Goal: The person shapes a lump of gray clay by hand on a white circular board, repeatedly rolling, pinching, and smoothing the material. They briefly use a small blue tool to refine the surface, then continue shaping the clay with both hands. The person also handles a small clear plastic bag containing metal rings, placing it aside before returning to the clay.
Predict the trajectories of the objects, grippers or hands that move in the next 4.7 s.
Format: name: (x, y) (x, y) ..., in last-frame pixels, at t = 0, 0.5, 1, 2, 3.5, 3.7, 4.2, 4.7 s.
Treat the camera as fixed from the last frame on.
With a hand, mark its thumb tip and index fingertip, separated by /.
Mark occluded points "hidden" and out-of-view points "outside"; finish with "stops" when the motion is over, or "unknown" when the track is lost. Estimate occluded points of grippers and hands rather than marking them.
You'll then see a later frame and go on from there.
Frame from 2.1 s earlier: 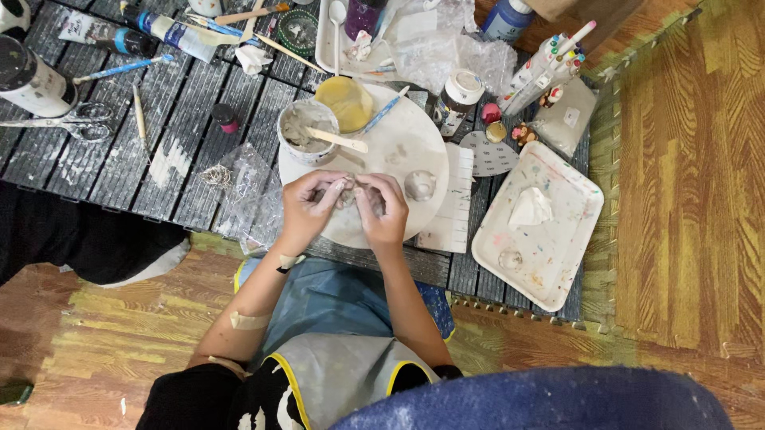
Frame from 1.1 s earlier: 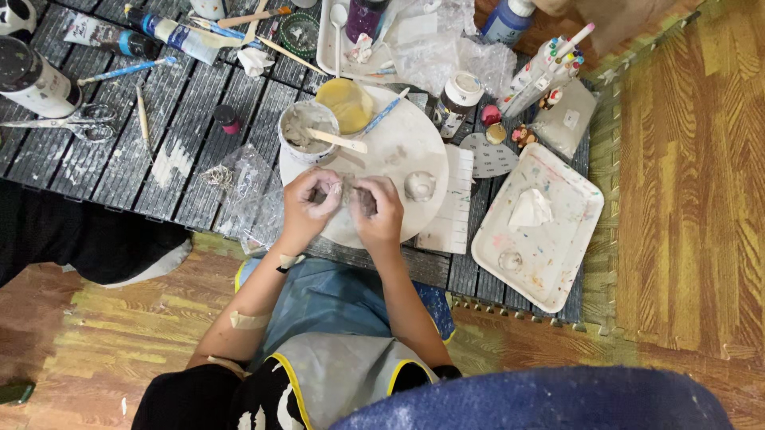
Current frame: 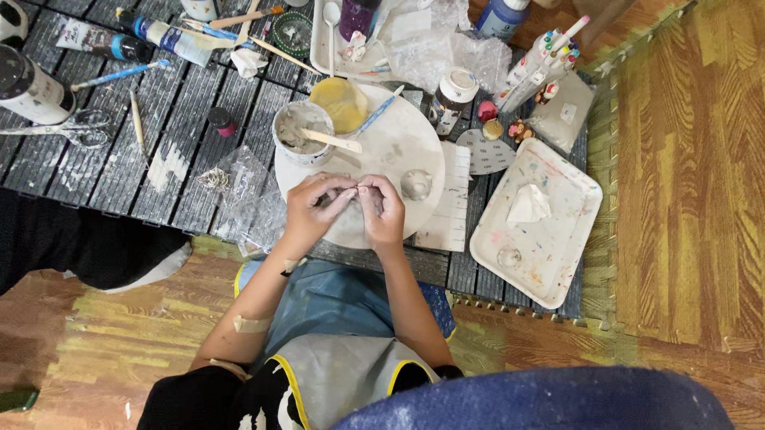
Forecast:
small piece of gray clay: (357, 189) (353, 187) (352, 185) (350, 186) (343, 182) (350, 183) (357, 185) (356, 187)
left hand: (352, 194)/(350, 181) (348, 190)/(347, 180) (347, 190)/(346, 179) (347, 188)/(344, 182) (338, 181)/(334, 180) (342, 184)/(341, 180) (348, 192)/(350, 180) (349, 191)/(348, 176)

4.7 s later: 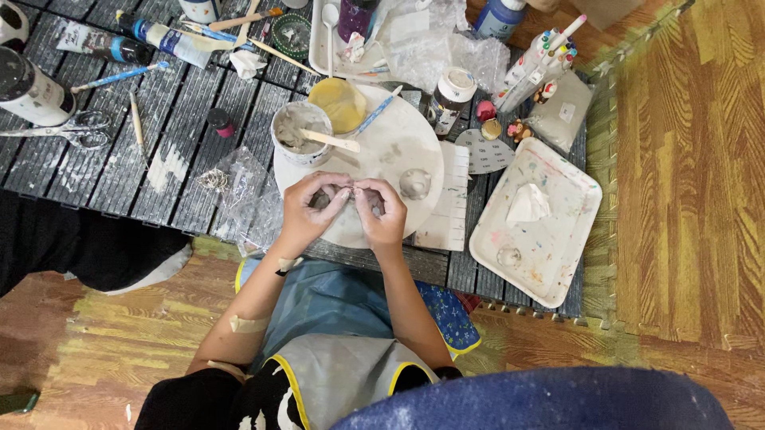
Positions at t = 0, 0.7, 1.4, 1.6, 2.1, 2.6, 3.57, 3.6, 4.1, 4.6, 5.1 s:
small piece of gray clay: (353, 189) (349, 186) (348, 187) (350, 188) (351, 189) (352, 187) (354, 191) (354, 191) (350, 190) (242, 157) (353, 214)
left hand: (346, 193)/(344, 178) (344, 189)/(340, 180) (343, 190)/(338, 179) (344, 193)/(343, 182) (346, 194)/(346, 182) (346, 192)/(343, 184) (347, 194)/(341, 179) (347, 194)/(341, 178) (344, 195)/(338, 178) (260, 164)/(237, 155) (343, 219)/(323, 211)
right hand: (357, 192)/(359, 185) (352, 193)/(357, 184) (357, 190)/(358, 180) (351, 193)/(355, 184) (355, 194)/(358, 186) (356, 194)/(358, 183) (359, 191)/(359, 185) (359, 191)/(359, 185) (356, 194)/(357, 186) (390, 186)/(392, 181) (363, 220)/(363, 209)

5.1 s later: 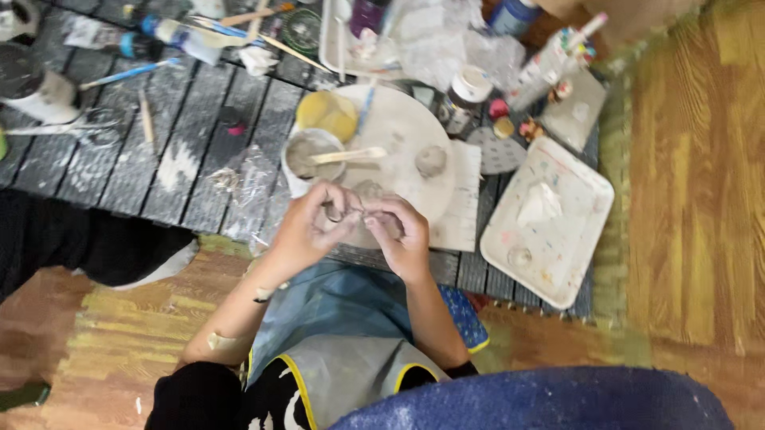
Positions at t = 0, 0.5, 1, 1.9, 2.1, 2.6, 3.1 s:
small piece of gray clay: (361, 213) (398, 217) (363, 218) (360, 224) (344, 215) (337, 213) (385, 235)
left hand: (351, 217)/(332, 210) (390, 223)/(389, 209) (374, 222)/(370, 215) (372, 226)/(368, 216) (356, 217)/(352, 209) (349, 213)/(347, 210) (386, 238)/(383, 233)
right hand: (371, 219)/(372, 208) (407, 219)/(409, 215) (433, 197)/(434, 183) (425, 187)/(446, 156) (435, 203)/(445, 176) (438, 219)/(436, 207) (391, 239)/(397, 226)

